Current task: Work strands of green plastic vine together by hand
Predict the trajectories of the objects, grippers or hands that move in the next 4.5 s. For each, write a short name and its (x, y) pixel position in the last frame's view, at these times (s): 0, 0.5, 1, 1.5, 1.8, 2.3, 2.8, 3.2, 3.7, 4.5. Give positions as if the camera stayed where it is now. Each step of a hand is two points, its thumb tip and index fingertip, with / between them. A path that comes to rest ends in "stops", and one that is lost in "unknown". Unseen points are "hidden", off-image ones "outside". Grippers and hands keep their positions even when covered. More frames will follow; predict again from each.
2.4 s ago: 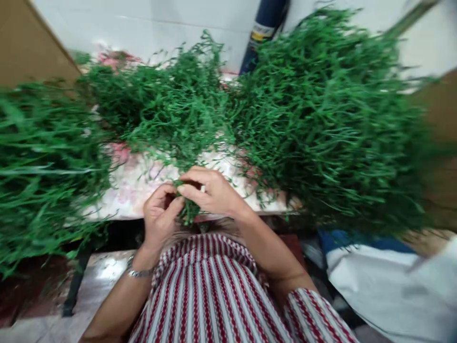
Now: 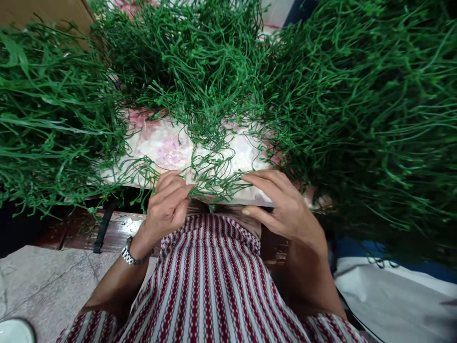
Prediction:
tangled bunch of green plastic vine: (211, 189) (213, 204) (213, 210) (208, 216) (212, 241) (210, 233) (213, 231) (217, 222) (204, 228) (217, 212)
left hand: (187, 193)/(198, 192) (172, 198)/(178, 178) (202, 206)/(207, 212) (208, 206)/(201, 212) (218, 215)/(216, 226) (220, 213)/(218, 221) (217, 213)/(220, 219) (214, 214)/(217, 221) (207, 207)/(214, 210) (215, 205)/(219, 203)
right hand: (244, 203)/(243, 177) (252, 195)/(245, 194) (237, 205)/(230, 212) (233, 232)/(228, 215) (226, 236)/(210, 216) (217, 222)/(208, 196) (224, 218)/(212, 200) (228, 217)/(223, 221) (252, 209)/(244, 215) (223, 211)/(225, 207)

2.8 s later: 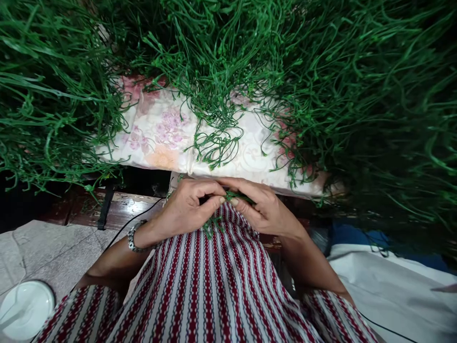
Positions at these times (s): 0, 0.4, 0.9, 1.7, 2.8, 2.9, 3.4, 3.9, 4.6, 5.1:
tangled bunch of green plastic vine: (218, 214) (221, 205) (209, 210) (222, 195) (220, 200) (220, 203) (221, 209) (218, 203) (214, 205) (210, 215)
small bundle of green vine strands: hidden hidden (256, 190) (248, 191) (259, 190) (259, 186) (236, 193) (231, 192) (227, 193) (221, 205)
left hand: (223, 196)/(225, 202) (219, 197)/(222, 204) (212, 188)/(220, 192) (221, 188)/(225, 185) (220, 191)/(218, 195) (222, 193)/(219, 197) (224, 187)/(223, 188) (223, 182)/(220, 184) (222, 188)/(217, 184) (217, 207)/(199, 213)
right hand: (230, 201)/(218, 181) (233, 201)/(228, 205) (263, 192)/(253, 198) (230, 194)/(231, 190) (237, 191)/(233, 181) (241, 186)/(231, 177) (221, 200)/(215, 181) (218, 195)/(227, 201) (218, 192)/(222, 198) (217, 211)/(225, 214)

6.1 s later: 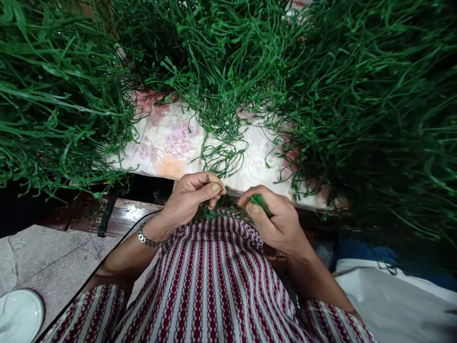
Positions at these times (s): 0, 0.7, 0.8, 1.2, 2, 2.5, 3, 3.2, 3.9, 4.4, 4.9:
tangled bunch of green plastic vine: (216, 208) (227, 204) (228, 203) (222, 206) (227, 205) (213, 199) (218, 196) (224, 208) (222, 215) (216, 226) (210, 238)
small bundle of green vine strands: (259, 203) (258, 213) (257, 212) (253, 216) (234, 228) (231, 210) (271, 216) (250, 206) (243, 211) (243, 222) (245, 256)
left hand: (225, 184)/(224, 190) (222, 204)/(225, 204) (225, 205)/(225, 204) (226, 198)/(220, 200) (225, 200)/(227, 200) (213, 187)/(208, 190) (215, 192)/(212, 194) (220, 201)/(218, 202) (228, 215)/(221, 217) (223, 221)/(211, 233) (211, 245)/(196, 255)
right hand: (249, 204)/(242, 203) (237, 210)/(241, 208) (235, 207)/(238, 205) (241, 204)/(232, 196) (227, 216)/(227, 212) (230, 206)/(227, 201) (249, 206)/(246, 204) (230, 220)/(227, 194) (225, 221)/(226, 213) (232, 224)/(238, 230) (246, 252)/(253, 263)

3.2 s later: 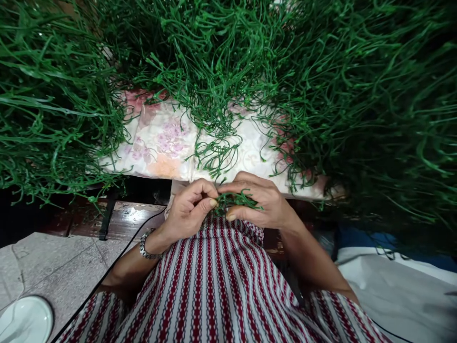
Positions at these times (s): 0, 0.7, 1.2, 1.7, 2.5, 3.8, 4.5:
tangled bunch of green plastic vine: (218, 204) (218, 211) (213, 222) (206, 234) (191, 222) (203, 213) (198, 214)
small bundle of green vine strands: (244, 200) (239, 205) (239, 217) (242, 250) hidden (225, 200) (228, 200)
left hand: (215, 197)/(213, 198) (224, 210)/(216, 212) (219, 217)/(207, 229) (208, 241)/(192, 252) (197, 219)/(183, 233) (211, 183)/(213, 189) (215, 197)/(213, 195)
right hand: (225, 215)/(221, 190) (221, 216)/(222, 208) (228, 219)/(235, 225) (243, 246)/(250, 256) unknown

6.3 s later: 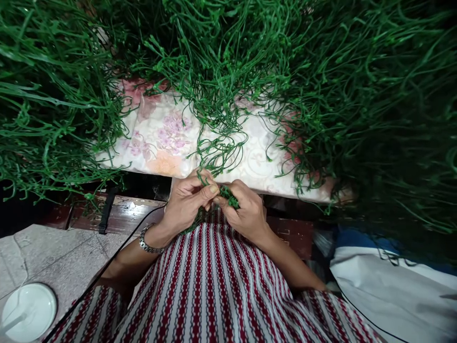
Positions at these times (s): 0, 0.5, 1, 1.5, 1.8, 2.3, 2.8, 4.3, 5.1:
tangled bunch of green plastic vine: (202, 210) (206, 227) (211, 217) (240, 227) (268, 257) (254, 198) (238, 198) (239, 209) (235, 215)
small bundle of green vine strands: (229, 196) (239, 225) hidden hidden hidden hidden hidden hidden hidden
left hand: (219, 186)/(217, 192) (204, 175)/(201, 188) (209, 193)/(203, 207) (240, 201)/(234, 216) (294, 145)/(289, 161) (256, 196)/(250, 199) (237, 184)/(227, 191) (235, 196)/(241, 202) (226, 204)/(223, 215)
right hand: (218, 197)/(221, 198) (227, 246)/(233, 241) unknown

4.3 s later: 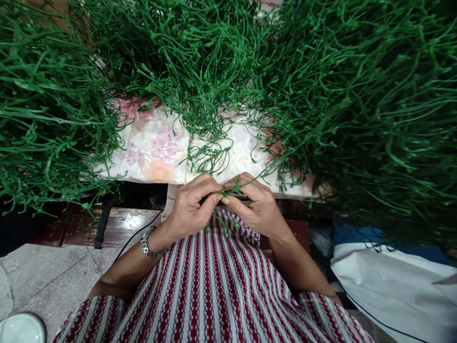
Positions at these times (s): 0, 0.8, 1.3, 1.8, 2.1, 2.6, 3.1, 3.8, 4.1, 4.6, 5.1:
tangled bunch of green plastic vine: (226, 205) (224, 212) (220, 215) (214, 217) (210, 226) (194, 217) (210, 211) (207, 211) (206, 213) (205, 221) (194, 214)
left hand: (221, 194)/(226, 198) (215, 202)/(214, 213) (211, 206)/(207, 217) (220, 204)/(221, 212) (215, 214)/(204, 226) (214, 205)/(211, 216) (219, 195)/(223, 196) (217, 196)/(219, 194) (207, 189)/(208, 192) (216, 199)/(210, 205) (208, 192)/(208, 198)
right hand: (223, 198)/(222, 192) (225, 203)/(214, 196) (228, 207)/(218, 208) (221, 204)/(217, 211) (227, 217)/(224, 224) (223, 225)/(220, 238) (203, 208)/(212, 203) (204, 206)/(208, 201) (210, 203)/(211, 210) (208, 214)/(204, 217) (224, 204)/(223, 207)

